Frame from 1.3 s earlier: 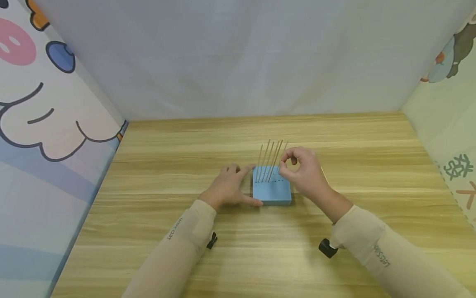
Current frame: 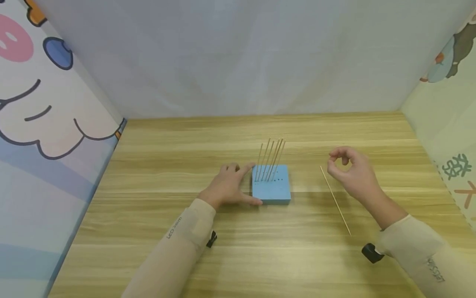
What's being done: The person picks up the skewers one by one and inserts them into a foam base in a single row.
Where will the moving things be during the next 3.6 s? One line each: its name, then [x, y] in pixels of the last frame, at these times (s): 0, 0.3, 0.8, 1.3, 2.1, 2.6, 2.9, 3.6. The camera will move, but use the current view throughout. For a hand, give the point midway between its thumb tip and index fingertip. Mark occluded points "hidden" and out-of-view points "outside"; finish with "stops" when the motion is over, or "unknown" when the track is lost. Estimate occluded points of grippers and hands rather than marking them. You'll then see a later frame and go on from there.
thin bamboo skewer: [335, 200] [335, 200] [335, 200] [333, 192] [318, 163] [296, 149] [285, 154] [282, 161]
right hand: [320, 160] [322, 168] [323, 186] [327, 190] [311, 160] [291, 152] [282, 155] [279, 164]

